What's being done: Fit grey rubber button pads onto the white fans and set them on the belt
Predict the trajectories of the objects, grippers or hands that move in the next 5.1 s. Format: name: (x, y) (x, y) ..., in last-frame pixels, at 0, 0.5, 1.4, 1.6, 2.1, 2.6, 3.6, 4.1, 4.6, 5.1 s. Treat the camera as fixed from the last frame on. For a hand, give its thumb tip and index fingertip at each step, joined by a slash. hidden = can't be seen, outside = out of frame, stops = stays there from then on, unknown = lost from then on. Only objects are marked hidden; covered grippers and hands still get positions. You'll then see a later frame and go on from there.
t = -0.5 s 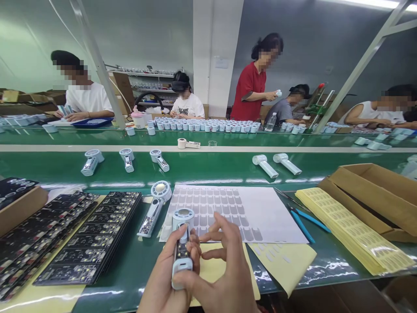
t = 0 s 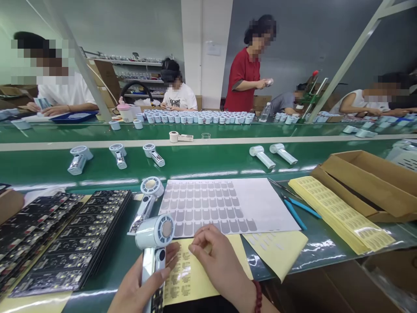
pale blue-white handheld fan: (164, 248) (158, 250) (199, 196) (204, 171) (212, 156) stops
pale blue-white handheld fan: (154, 155) (154, 155) (154, 155) (154, 155) (154, 155) (190, 149) (171, 241) (170, 245) (157, 246) (163, 246)
right hand: (193, 245)/(193, 251) (194, 247)/(195, 251) (232, 212)/(227, 209) (251, 214)/(248, 199) (255, 219)/(245, 211) (257, 216)/(253, 208) (182, 266)/(190, 233) (178, 268)/(184, 236) (195, 254)/(194, 261) (194, 258)/(195, 262)

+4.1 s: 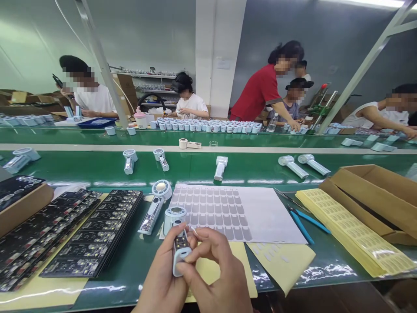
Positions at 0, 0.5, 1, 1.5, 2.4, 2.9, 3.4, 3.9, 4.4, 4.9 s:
pale blue-white handheld fan: (179, 241) (165, 243) (171, 244) (175, 239) (215, 194) (216, 158) (219, 164) stops
pale blue-white handheld fan: (161, 159) (161, 159) (161, 159) (161, 159) (161, 159) (161, 159) (197, 144) (208, 193) (188, 233) (181, 238)
left hand: (186, 226)/(182, 231) (182, 244)/(180, 235) (190, 244)/(184, 234) (192, 241)/(187, 232) (208, 196)/(213, 197) (209, 157)/(204, 155) (194, 152)/(189, 152) (197, 203)/(204, 201) (189, 220)/(193, 221) (186, 221)/(187, 223)
right hand: (185, 265)/(191, 235) (199, 256)/(198, 262) (198, 259)/(199, 263) (199, 256)/(201, 260) (228, 208)/(225, 211) (237, 192)/(234, 183) (239, 193)/(234, 181) (236, 189)/(238, 183) (192, 260)/(202, 231) (187, 260)/(197, 232)

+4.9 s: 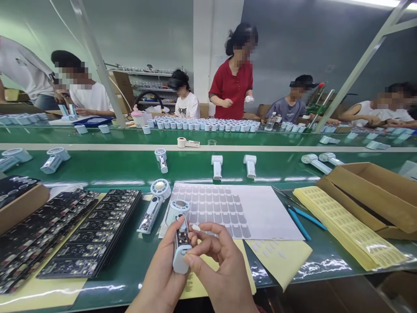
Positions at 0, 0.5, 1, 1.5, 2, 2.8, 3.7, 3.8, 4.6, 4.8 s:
pale blue-white handheld fan: (181, 237) (185, 238) (173, 236) (185, 225) (205, 204) (212, 160) stops
pale blue-white handheld fan: (162, 160) (162, 160) (162, 160) (162, 160) (162, 160) (181, 155) (186, 205) (188, 225) (179, 239) (178, 238)
left hand: (185, 220)/(186, 222) (183, 229)/(188, 226) (184, 237)/(183, 230) (192, 219)/(192, 220) (199, 200)/(203, 196) (195, 155)/(186, 151) unknown
right hand: (187, 258)/(197, 231) (185, 261)/(202, 225) (196, 267)/(195, 271) (202, 249)/(204, 254) (210, 219)/(208, 224) (241, 199)/(234, 186) (241, 198)/(239, 184) (237, 200)/(239, 186) (191, 268)/(194, 223) (190, 266)/(194, 223)

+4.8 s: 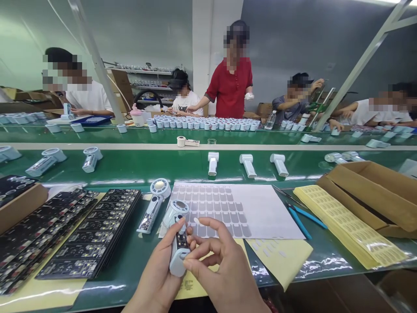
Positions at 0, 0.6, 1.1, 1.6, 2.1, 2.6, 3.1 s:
pale blue-white handheld fan: (179, 238) (179, 237) (180, 237) (183, 239) (170, 244) (179, 239) (194, 224)
left hand: (187, 222)/(188, 225) (186, 222)/(187, 224) (185, 222)/(186, 224) (187, 228)/(188, 229) (185, 241)/(184, 236) (189, 230)/(189, 228) (188, 217)/(188, 212)
right hand: (191, 267)/(194, 222) (192, 264)/(195, 222) (192, 264)/(194, 226) (182, 275)/(201, 214) (195, 280)/(191, 282) (196, 269)/(199, 271) (197, 246)/(194, 252)

